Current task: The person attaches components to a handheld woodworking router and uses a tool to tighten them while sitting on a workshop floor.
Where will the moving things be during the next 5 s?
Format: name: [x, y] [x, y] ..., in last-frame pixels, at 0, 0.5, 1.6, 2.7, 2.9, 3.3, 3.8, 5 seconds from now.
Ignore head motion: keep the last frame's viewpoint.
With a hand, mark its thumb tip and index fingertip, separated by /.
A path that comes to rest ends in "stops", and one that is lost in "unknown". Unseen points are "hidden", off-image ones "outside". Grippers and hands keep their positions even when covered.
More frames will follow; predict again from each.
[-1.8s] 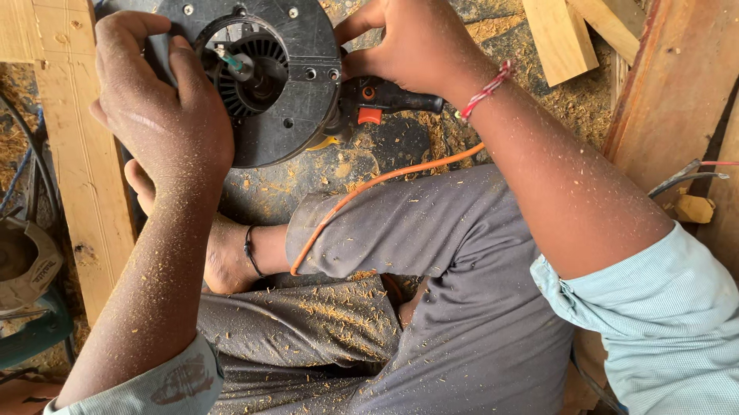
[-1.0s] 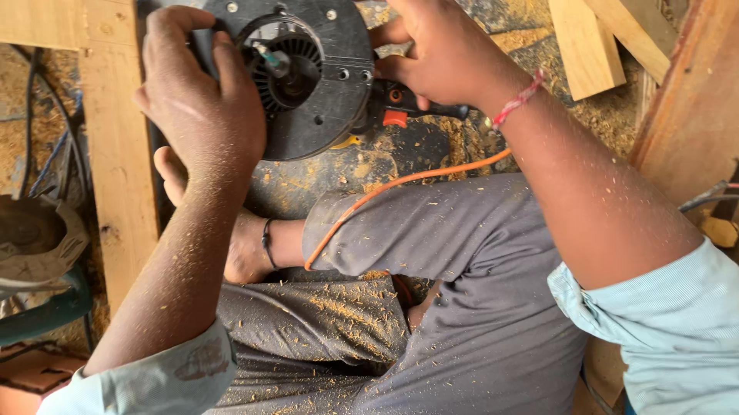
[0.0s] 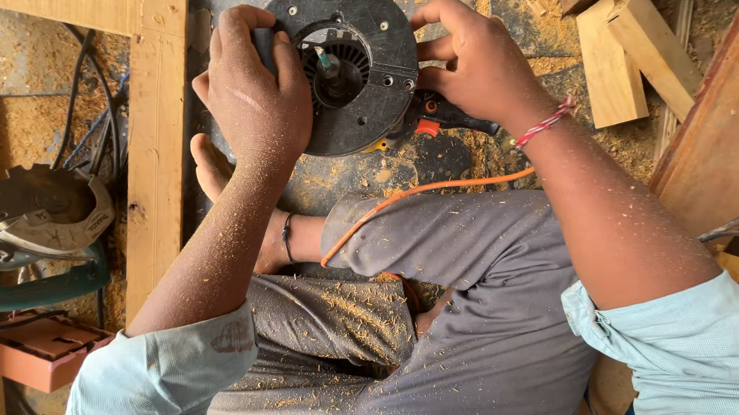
left hand: [276, 38]/[267, 23] [274, 43]/[266, 21] [242, 67]/[267, 74] [255, 66]/[260, 53] [258, 62]/[260, 50] [262, 59]/[261, 44] [267, 47]/[266, 39] [280, 42]/[269, 42]
right hand: [412, 76]/[414, 24] [412, 81]/[411, 12] [418, 79]/[417, 52] [412, 82]/[423, 38] [412, 87]/[419, 57] [406, 77]/[404, 28] [404, 85]/[401, 58] [403, 83]/[421, 34]

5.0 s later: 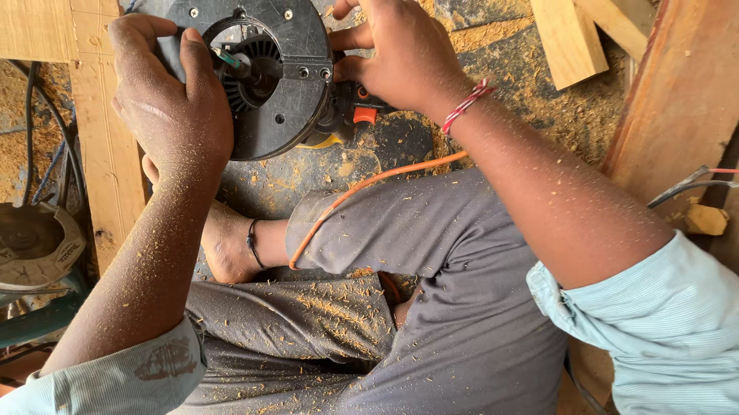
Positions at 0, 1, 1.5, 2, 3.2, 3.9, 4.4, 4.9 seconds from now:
black and yellow wood router: [261, 76] [269, 80] [268, 78] [260, 72] [281, 79] [240, 101] [244, 76] [229, 79]
left hand: [186, 39]/[173, 41] [187, 46]/[168, 35] [185, 49]/[169, 40] [167, 116]/[175, 113] [205, 158]/[198, 150] [117, 54]/[99, 40] [151, 24]/[162, 48] [118, 21]/[138, 46]
right hand: [338, 68]/[345, 11] [345, 70]/[330, 52] [339, 70]/[328, 45] [351, 103]/[334, 19] [371, 119]/[366, 71] outside outside/[256, 2] outside/[241, 3]

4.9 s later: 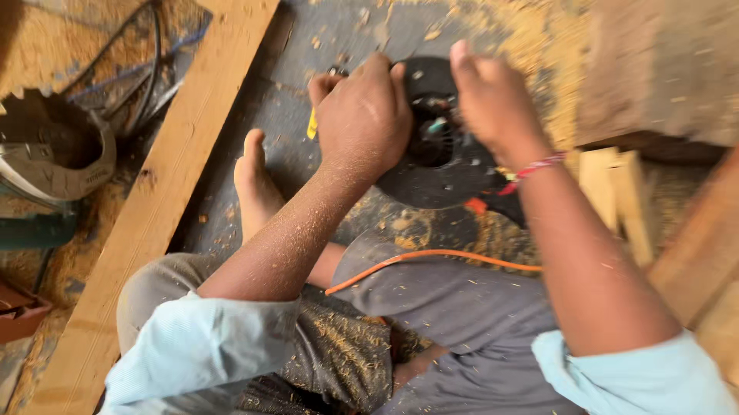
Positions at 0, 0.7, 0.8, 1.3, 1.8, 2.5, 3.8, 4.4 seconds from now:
left hand: [402, 62]/[389, 80] [392, 69]/[389, 64] [369, 74]/[370, 65] [347, 125]/[344, 125] [346, 117]/[340, 121] [343, 131]/[332, 131] [343, 146]/[320, 124] [358, 165]/[334, 124]
right hand: [457, 41]/[465, 92] [457, 57]/[461, 94] [469, 61]/[471, 102] [511, 125]/[502, 126] [499, 145]/[487, 139] [500, 140]/[486, 138] [498, 139]/[486, 146] [510, 137]/[493, 133]

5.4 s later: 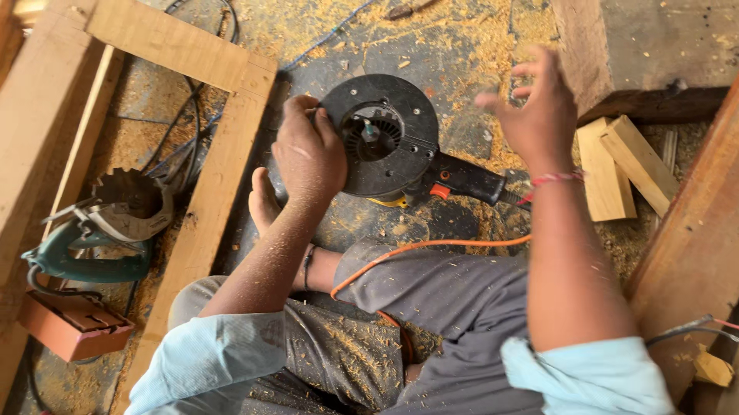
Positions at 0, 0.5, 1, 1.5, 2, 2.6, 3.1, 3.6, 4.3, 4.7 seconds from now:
black and yellow wood router: [379, 143] [374, 144] [374, 143] [375, 145] [376, 147] [376, 160] [377, 166] [376, 176] [381, 189] [382, 189]
left hand: [320, 113]/[311, 104] [318, 112]/[310, 101] [316, 111]/[308, 102] [317, 111]/[310, 103] [317, 113]/[308, 108] [318, 123]/[308, 123] [320, 133]/[309, 135] [339, 114]/[323, 106] [353, 117]/[343, 140] [352, 119]/[343, 141]
right hand: [476, 99]/[529, 47] [446, 140]/[458, 74] [453, 116]/[457, 88] [428, 156]/[432, 108] [431, 159]/[436, 116] [432, 164]/[430, 137] [428, 170]/[430, 141] [417, 183]/[429, 139] [425, 193]/[427, 140] [423, 191]/[430, 146]

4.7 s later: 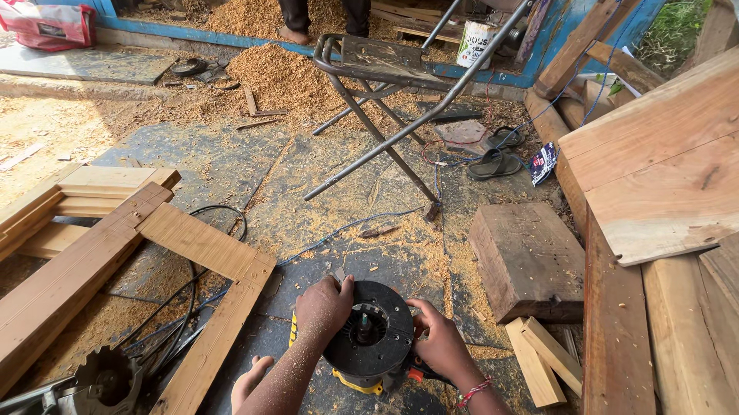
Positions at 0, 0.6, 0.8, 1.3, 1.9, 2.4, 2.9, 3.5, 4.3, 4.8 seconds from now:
black and yellow wood router: [366, 337] [367, 335] [366, 334] [366, 334] [366, 333] [366, 332] [365, 332] [366, 332] [367, 331] [367, 321]

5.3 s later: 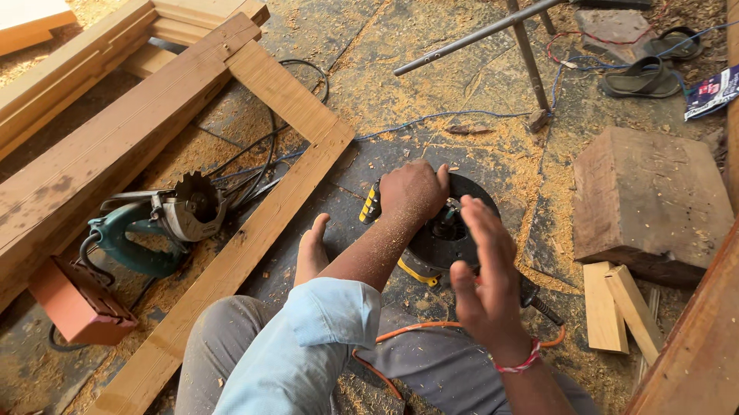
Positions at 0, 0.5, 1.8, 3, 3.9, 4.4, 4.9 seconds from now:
right hand: [457, 265]/[469, 211] [391, 296]/[408, 211] [466, 234]/[480, 193] [450, 217]/[497, 175] [444, 209]/[461, 185] [439, 214]/[470, 177] [443, 212]/[466, 186]

